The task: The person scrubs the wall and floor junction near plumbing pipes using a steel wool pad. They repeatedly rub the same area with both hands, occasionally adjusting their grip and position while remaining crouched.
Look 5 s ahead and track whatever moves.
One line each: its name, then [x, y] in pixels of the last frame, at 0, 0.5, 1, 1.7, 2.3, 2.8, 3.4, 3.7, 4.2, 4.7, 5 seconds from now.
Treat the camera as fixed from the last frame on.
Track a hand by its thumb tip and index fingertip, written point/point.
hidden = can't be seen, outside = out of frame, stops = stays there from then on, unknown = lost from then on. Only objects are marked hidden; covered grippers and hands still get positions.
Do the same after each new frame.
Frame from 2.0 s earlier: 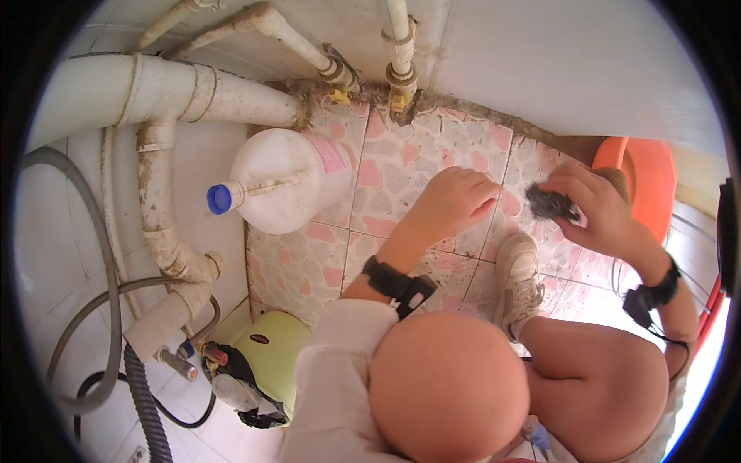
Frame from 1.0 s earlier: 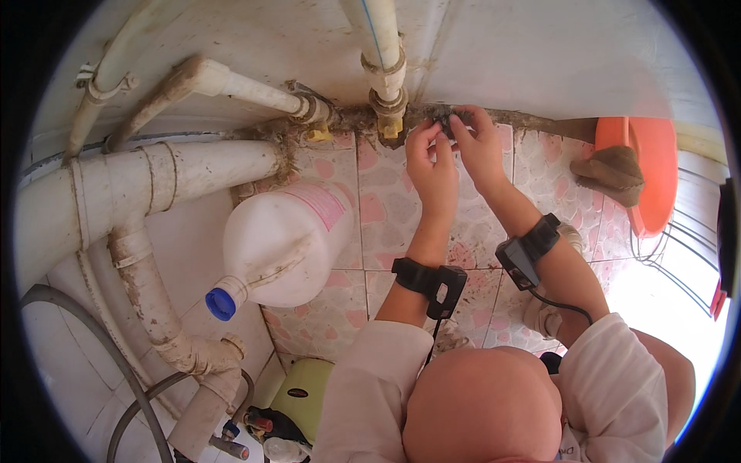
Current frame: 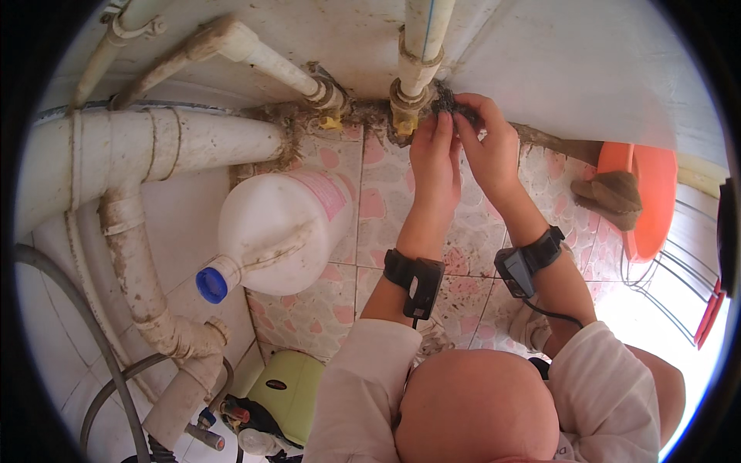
steel wool pad: [449, 104] [454, 101] [444, 97] [444, 95] [441, 102] [462, 94] [443, 100] [512, 49] [485, 49] [480, 48] outside
left hand: [443, 113]/[450, 109] [444, 96]/[443, 93] [430, 99]/[436, 85] [427, 94]/[435, 90] [426, 95]/[432, 96] [436, 87]/[444, 89] [430, 89]/[442, 86] [467, 36]/[507, 37] [453, 40]/[492, 39] [459, 28]/[495, 28] outside
right hand: [460, 117]/[462, 98] [454, 120]/[466, 97] [444, 105]/[444, 85] [446, 104]/[445, 90] [444, 106]/[443, 94] [462, 102]/[460, 86] [443, 100]/[441, 90] [508, 52]/[513, 41] [487, 54]/[487, 37] [489, 45]/[483, 27] [583, 4]/outside

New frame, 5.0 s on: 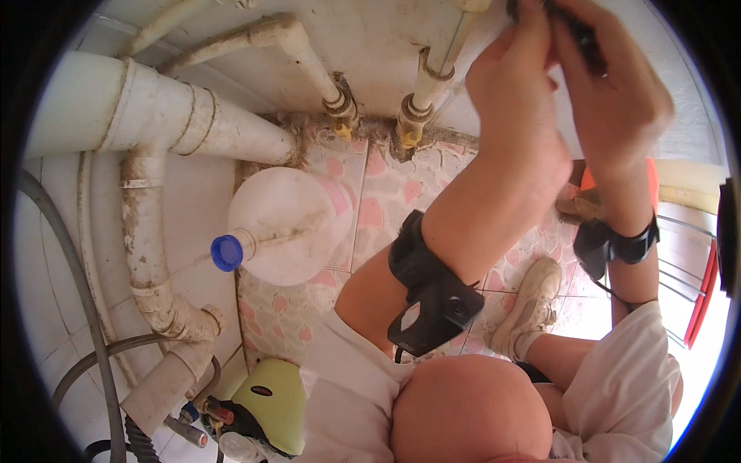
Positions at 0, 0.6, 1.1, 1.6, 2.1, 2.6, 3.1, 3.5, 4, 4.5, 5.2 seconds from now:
steel wool pad: [570, 25] [613, 28] [632, 13] [635, 18] [500, 7] [463, 77] [468, 129] [471, 140] [460, 126] [466, 106] [431, 128]
left hand: [527, 9]/[557, 28] outside/[586, 2] outside outside/[572, 5] [482, 12]/[523, 30] [450, 81]/[469, 91] [464, 138]/[457, 134] [465, 153]/[455, 144] [460, 151]/[447, 136] [445, 148]/[450, 141] [422, 148]/[428, 139]
right hand: [560, 35]/[561, 14] [579, 1]/outside [613, 4]/outside outside [525, 39]/[540, 27] [468, 104]/[464, 83] [486, 151]/[483, 127] [463, 146]/[467, 137] [463, 129]/[452, 125] [468, 117]/[480, 108] [435, 119]/[441, 130]

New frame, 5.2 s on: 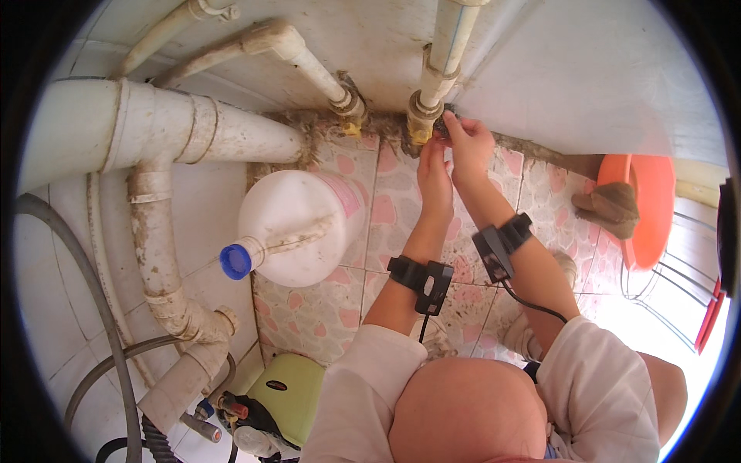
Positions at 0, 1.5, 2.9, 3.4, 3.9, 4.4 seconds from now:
left hand: [434, 143]/[440, 133] [447, 142]/[441, 125] [451, 127]/[440, 121] [472, 147]/[446, 121] [483, 143]/[446, 119] [488, 150]/[451, 119]
right hand: [446, 112]/[453, 124] [444, 113]/[448, 121] [447, 114]/[445, 122] [452, 125]/[436, 127] [476, 130]/[460, 130] [468, 131]/[453, 132]

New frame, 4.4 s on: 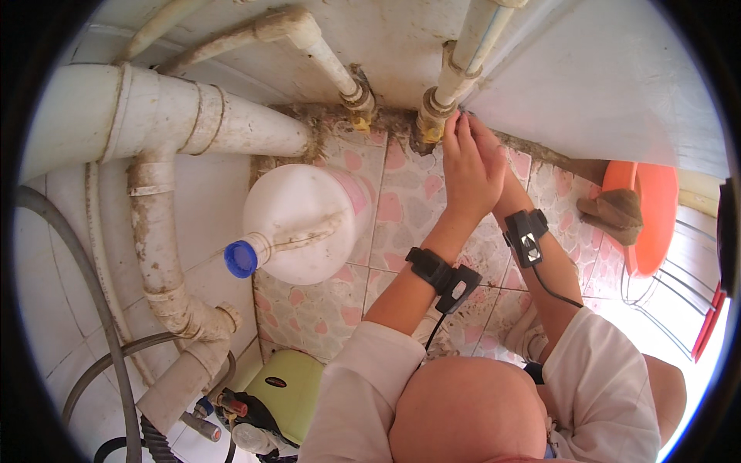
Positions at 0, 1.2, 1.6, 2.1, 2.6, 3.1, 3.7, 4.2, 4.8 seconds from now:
steel wool pad: [463, 112] [469, 109] [475, 110] [481, 110] [475, 108] [465, 121] [478, 132] [486, 131] [499, 129]
left hand: [498, 151]/[462, 119] [496, 163]/[469, 120] [506, 166]/[476, 119] [512, 170]/[478, 121] [501, 164]/[469, 116] [487, 164]/[457, 127] [488, 165]/[467, 134] [498, 174]/[482, 144] [498, 165]/[477, 135]
right hand: [477, 131]/[462, 132] [478, 123]/[465, 124] [481, 118]/[471, 119] [488, 119]/[480, 125] [481, 114]/[475, 120] [470, 115]/[466, 120] [486, 124]/[480, 125] [493, 128]/[488, 130] [506, 126]/[502, 130]

